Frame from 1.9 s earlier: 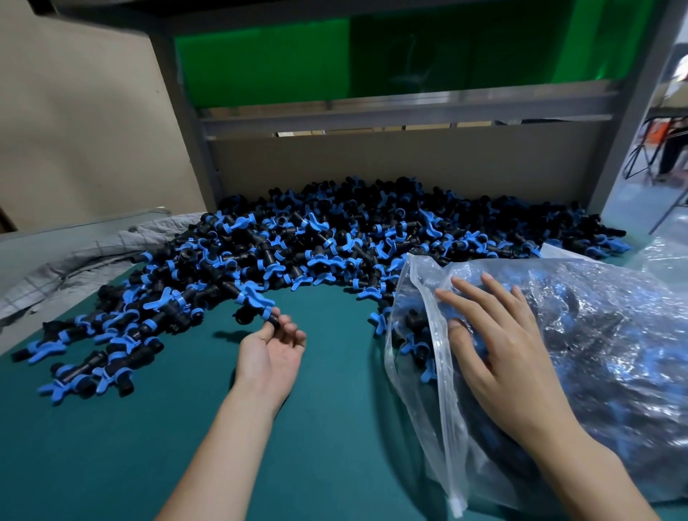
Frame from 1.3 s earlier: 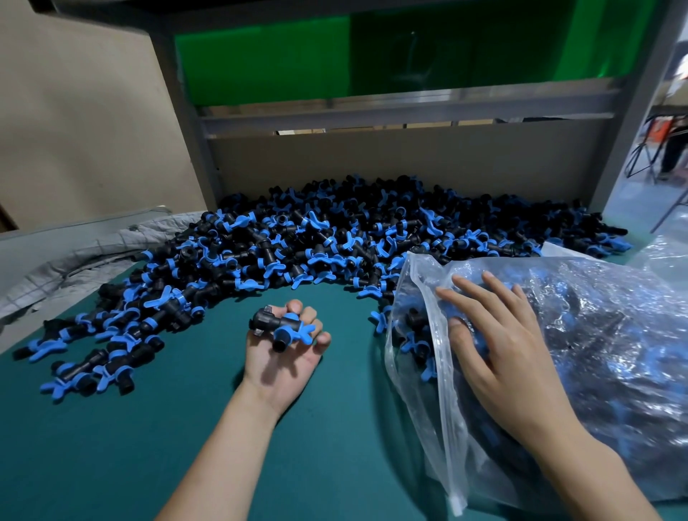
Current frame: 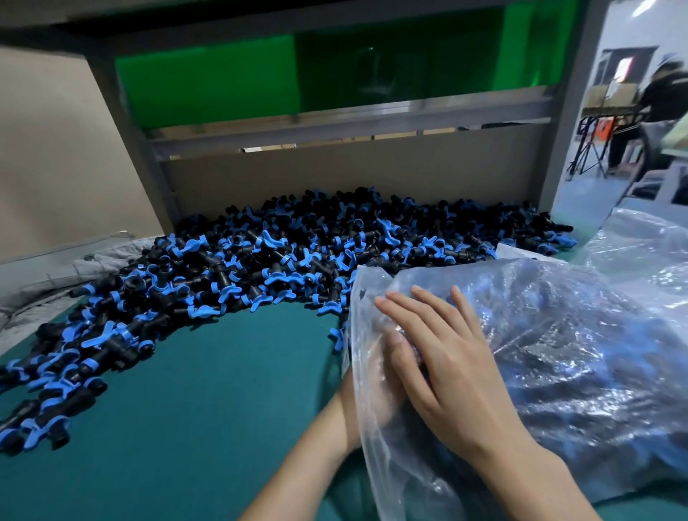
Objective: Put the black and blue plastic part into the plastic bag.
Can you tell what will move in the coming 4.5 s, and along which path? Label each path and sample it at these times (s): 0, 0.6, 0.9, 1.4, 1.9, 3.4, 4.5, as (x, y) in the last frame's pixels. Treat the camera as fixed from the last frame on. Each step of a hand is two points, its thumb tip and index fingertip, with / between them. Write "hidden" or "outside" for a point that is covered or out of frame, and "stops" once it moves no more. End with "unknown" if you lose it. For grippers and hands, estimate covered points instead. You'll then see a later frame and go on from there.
right hand: (396, 333)/(378, 300) (390, 337)/(375, 327) (391, 339)/(380, 335) (397, 334)/(384, 321) (399, 332)/(387, 308) stops

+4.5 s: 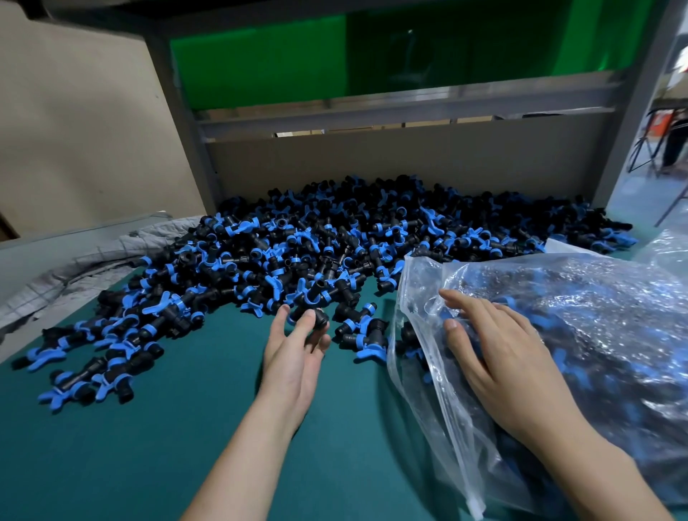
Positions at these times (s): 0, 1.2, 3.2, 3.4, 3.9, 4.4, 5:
clear plastic zip bag: (554, 376) (554, 376) (576, 379) (568, 379) (551, 377) (548, 375) (545, 373)
black and blue plastic valve: (312, 323) (288, 318) (360, 317) hidden hidden hidden hidden
black and blue plastic valve: hidden hidden hidden hidden (330, 323) (305, 315) (280, 310)
left hand: (311, 315)/(289, 302) (303, 329)/(318, 306) (381, 307)/(395, 304) (392, 350)/(383, 315) (348, 321)/(342, 309) (287, 305)/(306, 305) (298, 330)/(300, 312)
right hand: (451, 323)/(441, 299) (450, 326)/(440, 302) (462, 280)/(433, 299) (481, 280)/(428, 308) (449, 283)/(437, 307) (451, 277)/(449, 305) (444, 278)/(445, 309)

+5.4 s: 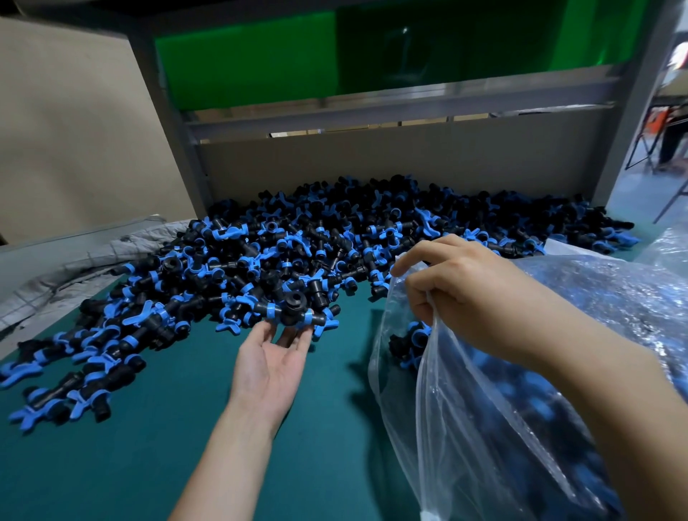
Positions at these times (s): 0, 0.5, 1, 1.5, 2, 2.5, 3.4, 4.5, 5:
clear plastic zip bag: (548, 385) (545, 383) (547, 385) (554, 387) (580, 386) (575, 379) (538, 380) (553, 385) (582, 381)
black and blue plastic valve: (291, 307) (274, 348) (305, 345) (308, 352) (403, 325) hidden hidden hidden hidden
black and blue plastic valve: (325, 322) (325, 322) (325, 322) (325, 322) (325, 322) (325, 322) (289, 295) (387, 324) hidden
left hand: (277, 318)/(289, 304) (235, 325)/(270, 305) (317, 312)/(319, 317) (310, 317)/(314, 328) (450, 333)/(456, 348) (403, 328)/(418, 331) (275, 315)/(282, 313) (347, 325)/(358, 317) unknown
right hand: (442, 287)/(439, 322) (438, 289)/(438, 323) (437, 288)/(436, 321) (441, 286)/(442, 320) (438, 279)/(433, 302) (431, 285)/(428, 304) (414, 302)/(415, 322) (422, 287)/(422, 310) (425, 283)/(413, 313)

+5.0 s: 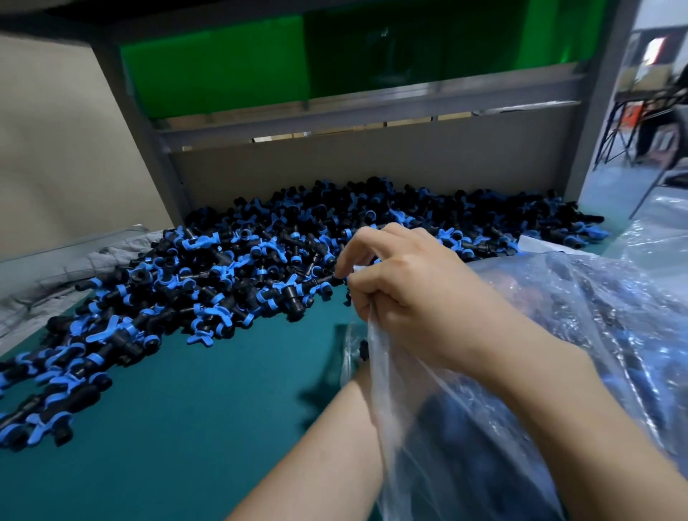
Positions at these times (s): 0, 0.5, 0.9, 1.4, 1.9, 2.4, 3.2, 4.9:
clear plastic zip bag: (527, 381) (529, 377) (517, 373) (517, 375) (505, 379) (497, 379) (491, 383) (522, 382)
black and blue plastic valve: (292, 300) (292, 300) (292, 300) (299, 306) (278, 313) (278, 314) (205, 325) hidden
right hand: (375, 288)/(364, 319) (369, 290)/(364, 320) (370, 297)/(369, 325) (371, 295)/(372, 322) (374, 303)/(371, 327) (366, 305)/(365, 331) (362, 307)/(362, 334) (366, 288)/(363, 319)

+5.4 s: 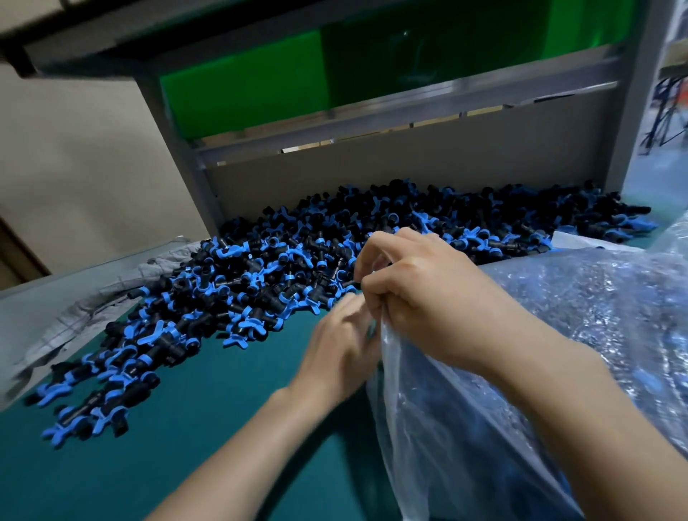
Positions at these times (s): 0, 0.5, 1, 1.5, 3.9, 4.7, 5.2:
clear plastic zip bag: (548, 378) (544, 377) (535, 387) (510, 390) (551, 384) (520, 376) (518, 378)
black and blue plastic valve: hidden hidden (298, 310) (313, 313) hidden hidden hidden
black and blue plastic valve: hidden hidden hidden hidden (273, 331) (250, 326) (258, 329)
left hand: (370, 321)/(369, 330) (293, 284)/(282, 279) (296, 324)/(294, 326) (300, 325)/(295, 327) (345, 330)/(359, 335) (264, 342)/(264, 337) (264, 340)/(256, 340)
right hand: (389, 290)/(379, 318) (390, 287)/(385, 319) (387, 299)/(382, 327) (383, 311)/(378, 336) (384, 295)/(378, 322) (417, 292)/(384, 318) (387, 298)/(373, 299)

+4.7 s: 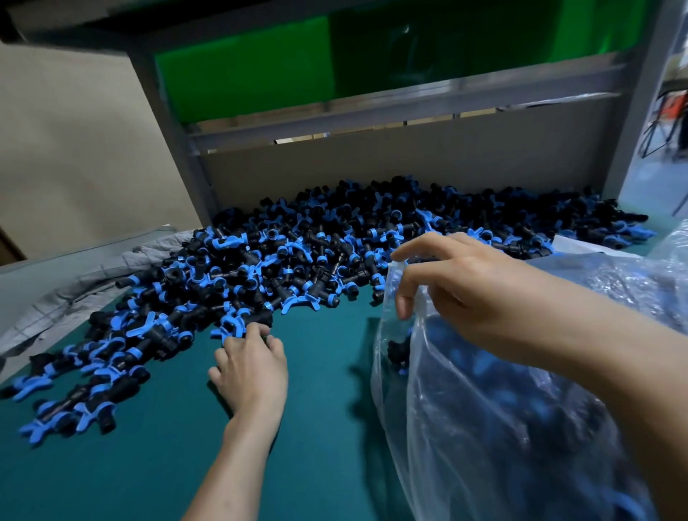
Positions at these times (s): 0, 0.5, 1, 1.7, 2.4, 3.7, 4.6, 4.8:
clear plastic zip bag: (548, 381) (548, 384) (549, 388) (536, 385) (537, 385) (557, 386) (579, 382) (569, 382)
black and blue plastic valve: (254, 321) (263, 324) (351, 321) (289, 305) (280, 305) (389, 340) hidden hidden
left hand: (264, 338)/(264, 333) (265, 336)/(256, 336) (326, 323)/(327, 313) (280, 318)/(285, 323) (284, 324)/(287, 318) (394, 320)/(410, 325) (394, 318)/(398, 329) (336, 311)/(336, 291)
right hand: (436, 291)/(405, 317) (407, 296)/(391, 296) (412, 292)/(387, 299) (406, 294)/(386, 302) (407, 294)/(386, 302) (406, 287)/(383, 293) (419, 284)/(391, 294) (405, 293)/(387, 305)

